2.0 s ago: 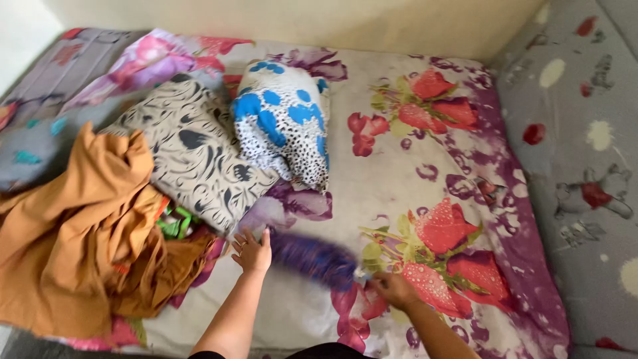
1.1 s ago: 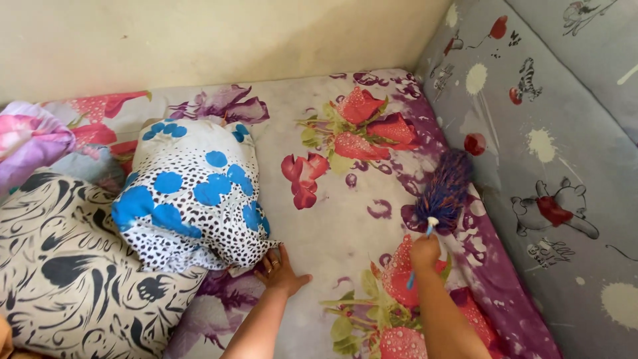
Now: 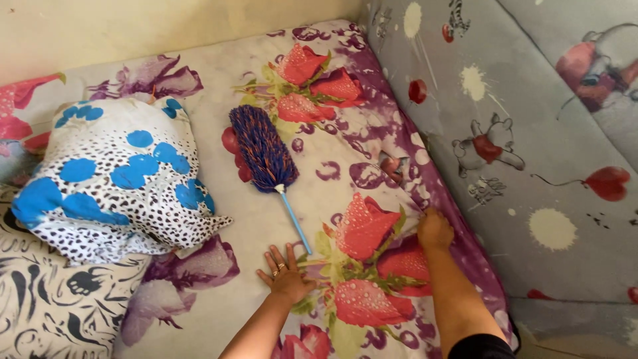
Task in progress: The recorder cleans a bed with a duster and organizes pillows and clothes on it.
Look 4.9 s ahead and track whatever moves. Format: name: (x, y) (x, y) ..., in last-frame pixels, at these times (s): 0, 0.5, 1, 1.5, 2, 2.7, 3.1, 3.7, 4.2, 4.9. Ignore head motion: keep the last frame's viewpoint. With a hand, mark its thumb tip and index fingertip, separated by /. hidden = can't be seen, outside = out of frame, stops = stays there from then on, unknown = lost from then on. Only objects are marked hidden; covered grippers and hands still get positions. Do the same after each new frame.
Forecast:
floral bedsheet: (304, 204) (306, 209) (315, 231) (321, 259) (298, 251) (319, 200) (313, 170) (303, 156) stops
left hand: (319, 286)/(286, 244) (375, 354)/(362, 294) outside/(409, 358) outside outside (392, 251)/(368, 224) (358, 203)/(336, 179) (362, 188)/(342, 156) (378, 198)/(361, 158) (377, 197)/(366, 157)
right hand: (422, 215)/(428, 213) (448, 243)/(455, 242) (500, 293)/(503, 280) (541, 337)/(542, 327) (558, 343)/(571, 338) (440, 210)/(442, 197) (403, 155)/(409, 141) (397, 135)/(396, 130) (399, 134)/(402, 128) (403, 145)/(406, 142)

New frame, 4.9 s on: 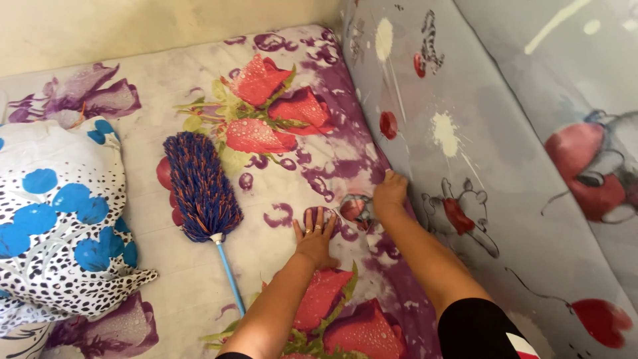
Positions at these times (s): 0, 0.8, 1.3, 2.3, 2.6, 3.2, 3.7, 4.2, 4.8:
floral bedsheet: (259, 204) (257, 196) (252, 194) (251, 186) (250, 187) (253, 190) (257, 216) (256, 221) (256, 215)
left hand: (339, 269)/(333, 214) (339, 271)/(327, 211) (354, 267)/(345, 208) (351, 263)/(341, 204) (353, 263)/(341, 205) (354, 272)/(346, 214) (373, 315)/(357, 254) (375, 333)/(362, 268) (371, 334)/(359, 269)
right hand: (383, 193)/(388, 189) (361, 185)/(393, 184) (358, 185)/(366, 178) (342, 146)/(367, 146) (342, 152)/(361, 149) (342, 184)/(359, 160) (374, 241)/(403, 221) (380, 221)/(398, 219) (383, 213)/(390, 191)

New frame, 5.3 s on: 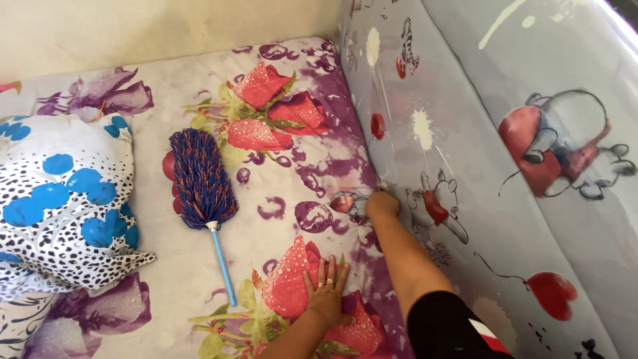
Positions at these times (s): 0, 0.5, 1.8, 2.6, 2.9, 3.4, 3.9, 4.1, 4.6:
floral bedsheet: (249, 204) (251, 206) (250, 240) (255, 272) (247, 279) (244, 268) (250, 265) (241, 269) (206, 270)
left hand: (353, 325)/(345, 262) (354, 328)/(345, 265) outside/(366, 319) outside outside outside outside outside outside
right hand: (375, 201)/(376, 203) (360, 189)/(381, 175) (393, 272)/(415, 276) outside outside outside outside outside outside

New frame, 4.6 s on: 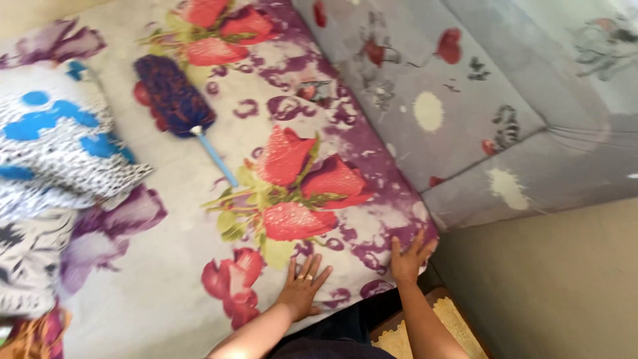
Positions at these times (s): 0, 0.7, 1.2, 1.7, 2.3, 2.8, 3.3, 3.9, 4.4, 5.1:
blue and orange yarn duster: (178, 102) (178, 102) (172, 88) (239, 91) (218, 182) (203, 275) (245, 145) (149, 237) outside (336, 182)
left hand: (319, 313)/(329, 266) (246, 281)/(214, 257) (235, 266)/(196, 248) (230, 257)/(195, 248) (176, 247)/(150, 268) (233, 271)/(209, 270) (223, 300)/(185, 295) outside (89, 356)/outside (182, 316)/(163, 301)
right hand: (394, 235)/(427, 225) (258, 234)/(257, 212) (213, 163)/(212, 130) (273, 144)/(278, 146) (291, 208)/(290, 203) (283, 260)/(284, 258) (276, 197)/(282, 201) (204, 276)/(208, 271) outside/(193, 354) (315, 243)/(318, 249)

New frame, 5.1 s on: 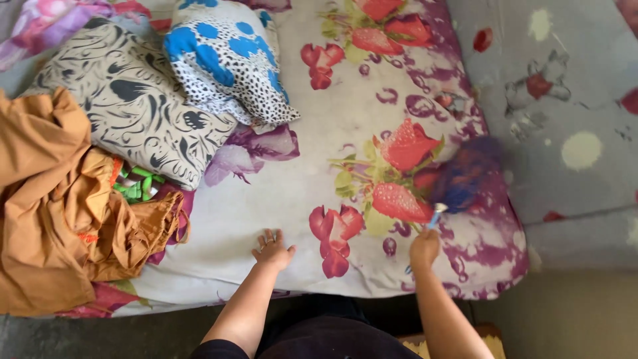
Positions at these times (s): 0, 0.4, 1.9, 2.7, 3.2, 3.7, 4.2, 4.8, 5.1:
blue and orange yarn duster: (463, 179) (247, 225) (107, 70) stops
orange garment: (65, 204) (65, 204) (65, 204) (74, 168) (52, 144) outside outside outside (14, 145)
grey bolster with teal tufts: (20, 75) (20, 75) (20, 75) (20, 75) (20, 75) outside outside outside outside
left hand: (294, 245)/(277, 227) (261, 255)/(247, 244) (16, 222)/outside outside outside outside outside outside/(4, 164) outside
right hand: (426, 227)/(424, 234) (313, 245)/(313, 241) (83, 131)/(77, 99) (101, 132)/(104, 131) (59, 148)/(74, 135) outside outside outside outside

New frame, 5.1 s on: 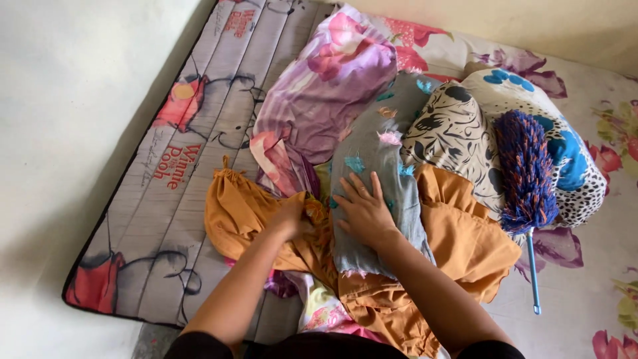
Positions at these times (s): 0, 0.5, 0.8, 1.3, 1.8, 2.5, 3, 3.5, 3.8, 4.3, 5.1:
floral bedsheet: (563, 254) (563, 254) (563, 254) (437, 303) (282, 224) (265, 247) (264, 255) (254, 238) (255, 226) (254, 191) (265, 150)
orange garment: (434, 244) (432, 246) (414, 211) (426, 224) (447, 237) stops
grey bolster with teal tufts: (381, 175) (368, 153) stops
left hand: (312, 228)/(305, 202) (304, 190)/(315, 193) (306, 159)/(305, 154) (262, 226)/(260, 221) (115, 227)/(113, 231) (115, 279)/(61, 301) (70, 310)/(63, 304) (49, 319)/(46, 303) (68, 313)/(71, 311) (130, 197)/(127, 182) (131, 141)/(125, 141)
right hand: (339, 226)/(336, 197) (299, 241)/(316, 184) (443, 163)/(436, 152) (478, 182)/(539, 170) (272, 340)/(279, 294) outside/(222, 358) outside (147, 338)/(148, 326) (139, 287)/(149, 273) (209, 201)/(224, 214) (213, 165)/(216, 169)

